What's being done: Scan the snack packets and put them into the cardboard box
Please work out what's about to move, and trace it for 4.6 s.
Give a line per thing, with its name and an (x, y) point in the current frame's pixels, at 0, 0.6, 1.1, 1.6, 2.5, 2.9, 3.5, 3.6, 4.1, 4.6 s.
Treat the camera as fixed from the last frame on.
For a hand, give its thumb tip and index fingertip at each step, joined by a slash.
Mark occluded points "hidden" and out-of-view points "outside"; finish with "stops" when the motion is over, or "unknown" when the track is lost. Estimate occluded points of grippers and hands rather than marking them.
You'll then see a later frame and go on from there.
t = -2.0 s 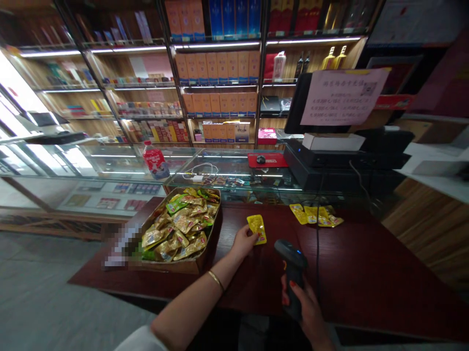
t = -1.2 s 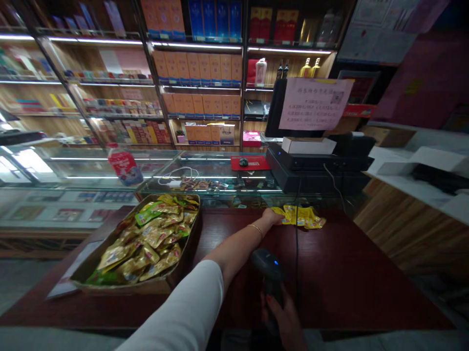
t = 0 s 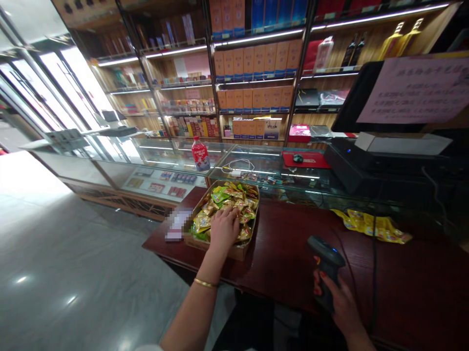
black handheld barcode scanner: (328, 265) (327, 264) (322, 262) (322, 263) (313, 264) (340, 267) (340, 265) (340, 264) (341, 269) (341, 269)
gold foil snack packet: (226, 209) (279, 235) (270, 233) (269, 230) (271, 227) (293, 234) (331, 216) (337, 213) stops
left hand: (236, 217)/(240, 210) (284, 228)/(280, 222) (268, 221)/(268, 216) (270, 223)/(273, 222) (270, 223)/(273, 218) (298, 228)/(295, 226) unknown
right hand: (320, 272)/(315, 260) (320, 272)/(314, 263) (317, 271)/(310, 269) (317, 272)/(311, 272) (310, 274)/(304, 273) (339, 274)/(327, 265) (338, 272)/(326, 271) (338, 272)/(326, 272) (337, 276)/(326, 265) (336, 276)/(327, 264)

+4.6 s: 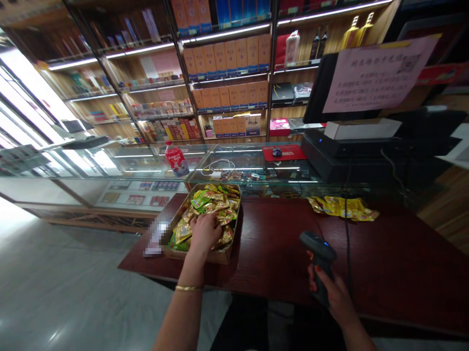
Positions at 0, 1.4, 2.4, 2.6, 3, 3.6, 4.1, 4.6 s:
black handheld barcode scanner: (320, 257) (295, 260) (318, 251) (317, 252) (316, 251) (319, 254) (321, 256) (318, 254)
gold foil snack packet: (203, 222) (267, 235) (282, 226) (294, 213) (314, 201) (307, 202) stops
left hand: (218, 226)/(220, 215) (269, 239)/(266, 225) (282, 230)/(276, 219) (294, 215)/(289, 206) (314, 199)/(309, 196) (245, 213)/(248, 204) (201, 242)/(205, 227) (226, 226)/(219, 215)
right hand: (316, 266)/(309, 255) (291, 274)/(290, 269) (315, 259)/(310, 260) (316, 260)/(311, 262) stops

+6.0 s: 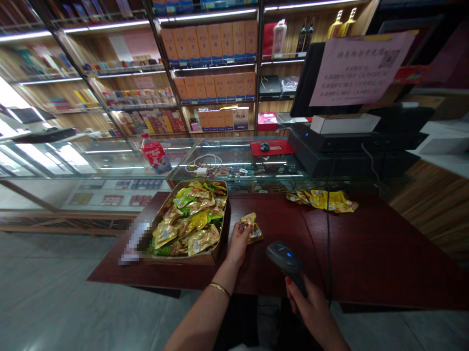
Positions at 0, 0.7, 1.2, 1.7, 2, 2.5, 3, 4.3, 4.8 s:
black handheld barcode scanner: (289, 266) (295, 259) (303, 248) (305, 248) (307, 249) (310, 252) (310, 254) (288, 278) (290, 277)
gold foil snack packet: (251, 227) (252, 227) (278, 205) (301, 197) (303, 200) (303, 200) (303, 200) hidden hidden
gold foil snack packet: hidden hidden hidden hidden hidden (208, 238) (208, 238) (247, 231) (247, 230)
left hand: (252, 225)/(247, 223) (253, 225)/(248, 223) (275, 195)/(273, 196) (301, 189)/(298, 189) (294, 202)/(290, 195) (197, 246)/(202, 232) (200, 245)/(204, 235) (247, 227)/(247, 224) (248, 228)/(246, 224)
right hand: (287, 280)/(286, 290) (293, 271)/(291, 276) (302, 256)/(298, 260) (304, 255)/(299, 256) (305, 258)/(300, 260) (305, 260)/(301, 260) (304, 261)/(302, 258) (286, 296)/(285, 309) (287, 294)/(285, 303)

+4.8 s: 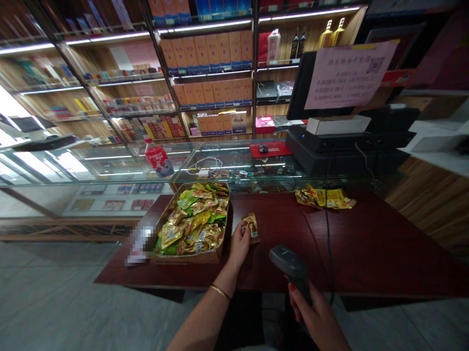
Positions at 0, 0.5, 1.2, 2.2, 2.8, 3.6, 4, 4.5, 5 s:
black handheld barcode scanner: (292, 271) (308, 260) (306, 249) (307, 252) (303, 254) (298, 265) stops
gold foil snack packet: (250, 228) (282, 207) (301, 198) (301, 198) (301, 198) hidden hidden hidden hidden
gold foil snack packet: hidden hidden (212, 239) (212, 235) (254, 228) stops
left hand: (251, 227)/(249, 224) (284, 202)/(281, 202) (256, 222)/(259, 215) (208, 238)/(212, 233) (255, 225)/(253, 222) (253, 225)/(251, 218) unknown
right hand: (290, 286)/(289, 296) (307, 275)/(301, 281) (300, 256)/(295, 256) (303, 259)/(297, 254) (303, 260)/(293, 256) (296, 277)/(296, 291) stops

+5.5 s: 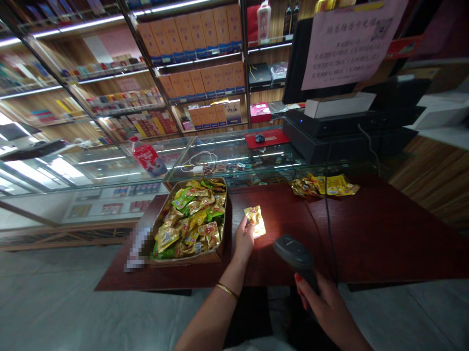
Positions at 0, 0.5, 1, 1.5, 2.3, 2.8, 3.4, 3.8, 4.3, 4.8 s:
black handheld barcode scanner: (298, 259) (298, 260) (301, 261) (311, 244) (314, 238) stops
gold foil snack packet: (255, 221) (254, 221) (255, 223) (263, 230) (293, 187) stops
gold foil snack packet: (211, 235) (211, 235) (211, 235) (211, 235) (211, 235) (211, 235) (208, 237) (237, 212) (259, 221) (263, 229)
left hand: (256, 220)/(253, 213) (256, 220)/(253, 213) (256, 220)/(254, 214) (265, 228)/(262, 223) (295, 185)/(291, 181) (203, 227)/(207, 222) (205, 237)/(207, 229) (223, 212)/(223, 209) (258, 221)/(255, 219) (256, 230)/(261, 227)
right hand: (296, 275)/(296, 283) (297, 278)/(299, 286) (298, 279)/(300, 288) (306, 255)/(305, 261) (313, 246)/(308, 255) stops

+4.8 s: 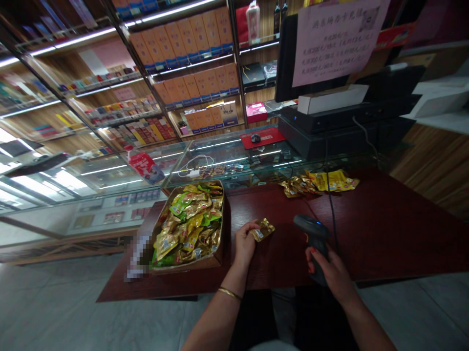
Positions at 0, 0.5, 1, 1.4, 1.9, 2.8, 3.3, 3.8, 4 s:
black handheld barcode scanner: (314, 239) (314, 240) (315, 239) (314, 240) (298, 255) (301, 255) (309, 241) (307, 238) (308, 236)
gold foil snack packet: (262, 230) (260, 223) (262, 225) (253, 216) (252, 216) (253, 216) (259, 216) (281, 192) (288, 184)
left hand: (255, 232)/(260, 229) (259, 230)/(261, 223) (257, 229)/(260, 225) (256, 228)/(253, 215) (255, 226)/(251, 214) (255, 226)/(253, 215) (262, 229)/(260, 215) unknown
right hand: (310, 247)/(308, 254) (311, 248)/(309, 254) (310, 248)/(308, 252) (308, 248)/(308, 256) (295, 267)/(289, 263) (297, 267)/(291, 269) (304, 246)/(302, 250) (305, 245)/(304, 256) (306, 245)/(304, 255)

